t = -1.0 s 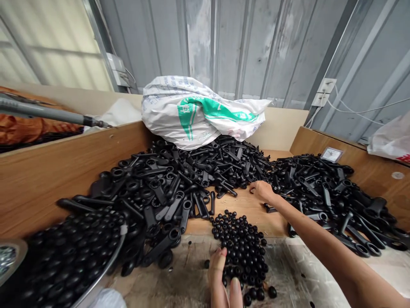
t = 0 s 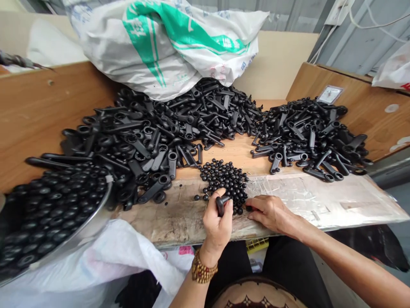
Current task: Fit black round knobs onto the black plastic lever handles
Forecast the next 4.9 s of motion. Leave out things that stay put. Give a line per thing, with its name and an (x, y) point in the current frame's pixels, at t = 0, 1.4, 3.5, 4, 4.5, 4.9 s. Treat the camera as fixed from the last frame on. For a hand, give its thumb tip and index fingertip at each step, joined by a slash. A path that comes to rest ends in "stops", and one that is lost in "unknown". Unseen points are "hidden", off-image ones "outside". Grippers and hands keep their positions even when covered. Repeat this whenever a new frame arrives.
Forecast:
black round knob: (249, 208) (238, 204) hidden hidden hidden hidden
black plastic lever handle: hidden hidden hidden (260, 104) (213, 185) (206, 206)
left hand: (228, 202)/(223, 191) (235, 205)/(234, 194) unknown
right hand: (252, 213)/(246, 209) (239, 207)/(231, 202) (257, 110)/(259, 109) (257, 110)/(260, 110) (227, 195)/(217, 182) (237, 201)/(237, 194)

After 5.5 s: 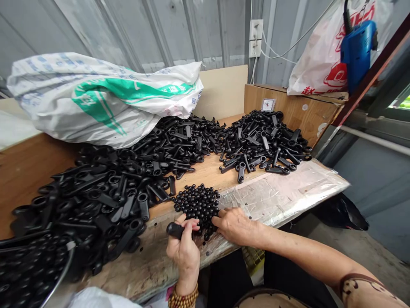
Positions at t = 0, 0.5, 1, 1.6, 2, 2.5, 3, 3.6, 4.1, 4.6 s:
black plastic lever handle: (178, 230) (183, 226) (211, 238) (240, 239) (239, 239) (243, 222) (251, 213) (231, 132) hidden hidden
black round knob: hidden (216, 213) (231, 230) (250, 238) (248, 238) hidden hidden hidden hidden hidden
left hand: (189, 222)/(192, 224) (192, 221)/(185, 212) (213, 236)/(211, 222) (234, 244)/(235, 226) (232, 246)/(233, 226) (234, 232)/(235, 213) (243, 219)/(247, 215) (184, 191)/(167, 181) (188, 191)/(174, 178) (188, 193)/(178, 182)
right hand: (220, 230)/(220, 226) (221, 220)/(219, 219) (235, 232)/(229, 228) (253, 240)/(248, 235) (250, 238)/(247, 237) (248, 226)/(246, 223) (241, 205)/(233, 187) (231, 128)/(232, 128) unknown

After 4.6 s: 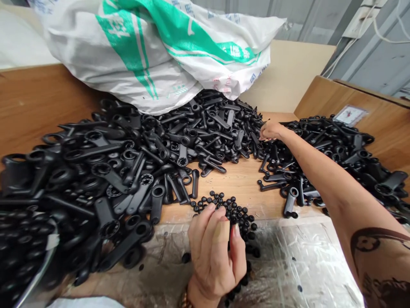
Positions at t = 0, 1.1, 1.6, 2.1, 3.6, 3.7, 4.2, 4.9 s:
black plastic lever handle: (263, 135) (210, 231) (219, 244) (228, 258) outside outside outside (293, 257)
black round knob: hidden hidden hidden hidden outside outside outside (311, 241)
left hand: (229, 229)/(227, 218) (209, 220)/(223, 208) unknown
right hand: (260, 138)/(261, 137) (232, 249)/(221, 241) unknown

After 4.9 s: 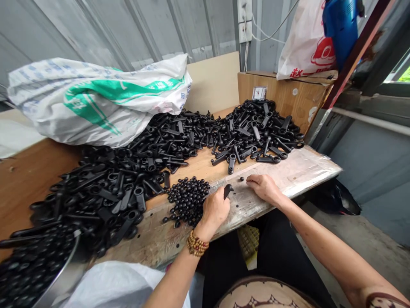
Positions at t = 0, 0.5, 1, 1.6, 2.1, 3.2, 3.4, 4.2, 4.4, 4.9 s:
black plastic lever handle: (227, 191) (216, 211) (214, 212) (228, 225) (226, 232) (216, 160) (219, 125) hidden hidden hidden
black round knob: (242, 179) (242, 179) (235, 164) (240, 219) (234, 229) (216, 158) hidden hidden hidden hidden
black plastic lever handle: hidden hidden hidden hidden hidden hidden hidden hidden (206, 131) (194, 127)
left hand: (222, 199)/(227, 196) (225, 215)/(224, 210) (224, 215)/(223, 209) (235, 225)/(239, 228) (229, 232)/(233, 229) (171, 177)/(160, 166) (169, 176)/(161, 168) (166, 176)/(162, 169) (164, 177)/(160, 170) (168, 176)/(163, 169)
right hand: (250, 182)/(246, 183) (239, 172)/(241, 170) (235, 168)/(235, 169) (243, 224)/(238, 216) (239, 233)/(233, 224) (223, 161)/(224, 158) (222, 123)/(223, 122) (209, 124)/(209, 123) (207, 131)/(206, 131) (192, 127)/(193, 127)

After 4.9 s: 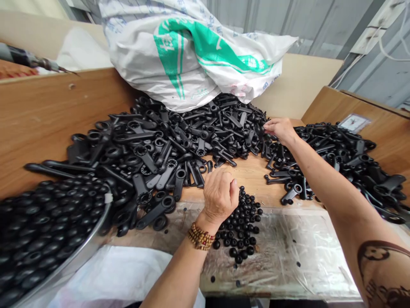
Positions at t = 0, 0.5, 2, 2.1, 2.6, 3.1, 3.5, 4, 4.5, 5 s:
black plastic lever handle: (265, 129) (230, 183) outside outside outside (306, 299) (309, 192) hidden hidden hidden
black plastic lever handle: hidden hidden hidden hidden hidden hidden hidden hidden (265, 152) (230, 186)
left hand: (234, 183)/(233, 172) (236, 186)/(235, 181) outside outside outside/(319, 294) (289, 290)/(297, 266) (258, 191)/(247, 175) (220, 174)/(219, 166) (224, 177)/(225, 171) (241, 185)/(238, 183)
right hand: (264, 129)/(262, 129) (260, 202)/(255, 200) outside outside outside outside (321, 205)/(313, 202) (289, 155)/(290, 155) (269, 153)/(269, 154) (244, 215)/(236, 212)

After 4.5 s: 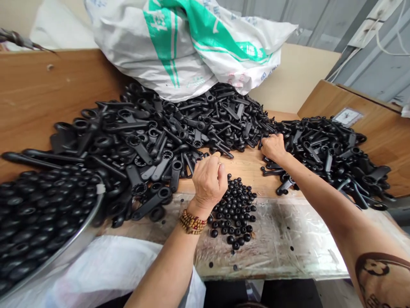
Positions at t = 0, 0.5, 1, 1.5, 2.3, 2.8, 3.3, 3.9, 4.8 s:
black plastic lever handle: (261, 145) (228, 175) (222, 176) (231, 174) (243, 183) (245, 186) (254, 198) (305, 121) (291, 114)
black round knob: hidden hidden hidden (253, 197) (253, 186) (254, 189) (263, 202) hidden hidden
left hand: (221, 167)/(223, 161) (239, 174)/(236, 173) (234, 174)/(234, 167) (242, 185)/(241, 181) (243, 187)/(246, 189) (242, 186)/(244, 187) (250, 194)/(254, 183) (243, 184)/(242, 162) (239, 181)/(241, 164)
right hand: (265, 146)/(265, 147) (241, 203)/(233, 201) (266, 198)/(261, 202) (256, 200)/(254, 200) (257, 188)/(252, 185) (256, 188)/(254, 188) (265, 205)/(260, 208) (305, 122)/(304, 124) (297, 107)/(297, 113)

